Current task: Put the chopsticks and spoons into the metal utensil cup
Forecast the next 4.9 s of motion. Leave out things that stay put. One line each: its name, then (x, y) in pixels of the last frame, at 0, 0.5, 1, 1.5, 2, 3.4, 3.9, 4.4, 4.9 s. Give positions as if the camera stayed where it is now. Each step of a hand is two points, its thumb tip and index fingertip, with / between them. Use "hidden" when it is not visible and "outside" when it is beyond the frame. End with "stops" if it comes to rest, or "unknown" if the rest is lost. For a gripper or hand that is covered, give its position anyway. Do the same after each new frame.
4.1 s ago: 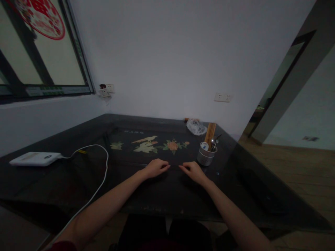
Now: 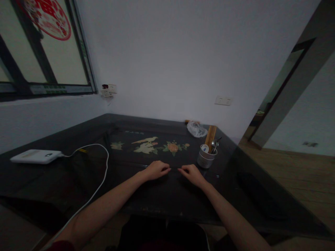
metal utensil cup: (206, 158) (206, 158) (206, 158) (206, 158) (206, 158) (205, 158) (206, 158) (200, 157) (188, 157)
bunch of wooden chopsticks and metal spoons: (211, 140) (211, 140) (211, 140) (211, 140) (211, 140) (210, 140) (211, 140) (205, 139) (193, 138)
white ceramic spoon: (205, 149) (205, 149) (205, 149) (205, 149) (205, 149) (204, 148) (204, 149) (199, 147) (186, 147)
left hand: (170, 170)/(166, 174) (170, 170)/(166, 174) (170, 170)/(167, 174) (170, 170)/(167, 174) (170, 169)/(166, 174) (169, 165)/(167, 168) stops
right hand: (178, 169)/(184, 176) (178, 170)/(184, 176) (177, 172)/(183, 178) (177, 170)/(184, 177) (179, 170)/(185, 178) (221, 152)/(212, 153) (219, 153)/(211, 152) (212, 151)/(205, 151) (200, 152)/(194, 152)

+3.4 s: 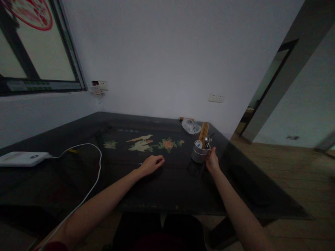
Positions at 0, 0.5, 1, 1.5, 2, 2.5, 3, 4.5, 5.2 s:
metal utensil cup: (199, 153) (200, 154) (195, 153) (183, 153) (175, 156) (171, 158) (170, 159) (170, 158) (170, 157)
bunch of wooden chopsticks and metal spoons: (204, 136) (204, 136) (199, 135) (188, 135) (181, 138) (177, 140) (176, 140) (176, 139) (177, 137)
white ceramic spoon: (198, 144) (198, 145) (193, 144) (181, 144) (173, 145) (168, 148) stops
left hand: (164, 161)/(163, 164) (164, 162)/(163, 165) (164, 161)/(164, 164) (165, 161)/(164, 164) (166, 160)/(167, 151) (167, 164)/(167, 151) (169, 165)/(167, 151) stops
right hand: (214, 147)/(206, 149) (212, 148)/(205, 148) (206, 147)/(199, 146) (195, 148)/(189, 148) (187, 154)/(182, 150) (181, 163)/(177, 153) (182, 154)/(177, 149) (174, 143)/(173, 144) (177, 138)/(177, 145)

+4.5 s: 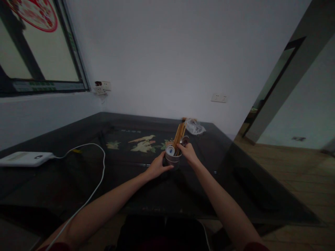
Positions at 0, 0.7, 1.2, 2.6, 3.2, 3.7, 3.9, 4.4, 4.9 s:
bunch of wooden chopsticks and metal spoons: (179, 139) (180, 138) (184, 133) (155, 138) (151, 132) (140, 143) (139, 146) stops
left hand: (173, 166)/(170, 152) (174, 167)/(171, 153) (173, 166)/(171, 151) (157, 148)/(160, 155) (154, 141)/(153, 148) (139, 148)/(137, 149) (137, 150)/(135, 151) stops
right hand: (177, 144)/(176, 145) (180, 138)/(180, 146) (183, 133)/(182, 139) (153, 136)/(154, 143) (161, 135)/(160, 130) (194, 142)/(190, 143) (190, 144)/(187, 146) (188, 146)/(185, 148) (188, 147)/(185, 149)

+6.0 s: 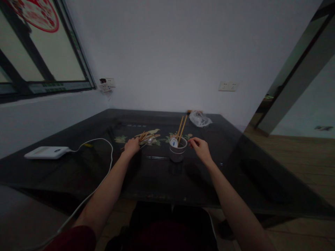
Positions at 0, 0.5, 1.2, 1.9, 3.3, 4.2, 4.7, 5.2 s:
bunch of wooden chopsticks and metal spoons: (141, 140) (141, 141) (142, 141) (143, 141) (142, 139) (142, 139) (142, 137) (137, 145)
left hand: (139, 144)/(139, 141) (140, 141)/(139, 140) (140, 143)/(142, 141) (145, 143)/(142, 143) (145, 145)/(147, 141) (145, 146)/(146, 142) (147, 143)/(149, 142) (170, 157)/(171, 143)

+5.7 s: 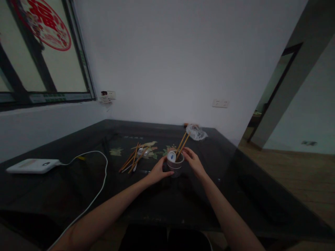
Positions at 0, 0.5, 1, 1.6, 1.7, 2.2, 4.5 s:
white ceramic spoon: (171, 156) (171, 156) (171, 156) (172, 157) (171, 157) (174, 154) (129, 153)
left hand: (173, 173)/(170, 156) (175, 173)/(173, 157) (175, 174)/(173, 158) (175, 174)/(174, 158) (176, 174)/(174, 158) (175, 174)/(173, 157) (126, 155)/(125, 158)
right hand: (183, 152)/(182, 149) (173, 156)/(172, 149) (172, 156)/(170, 153) (171, 157)/(170, 156) (171, 156)/(170, 156) (173, 148)/(173, 151) unknown

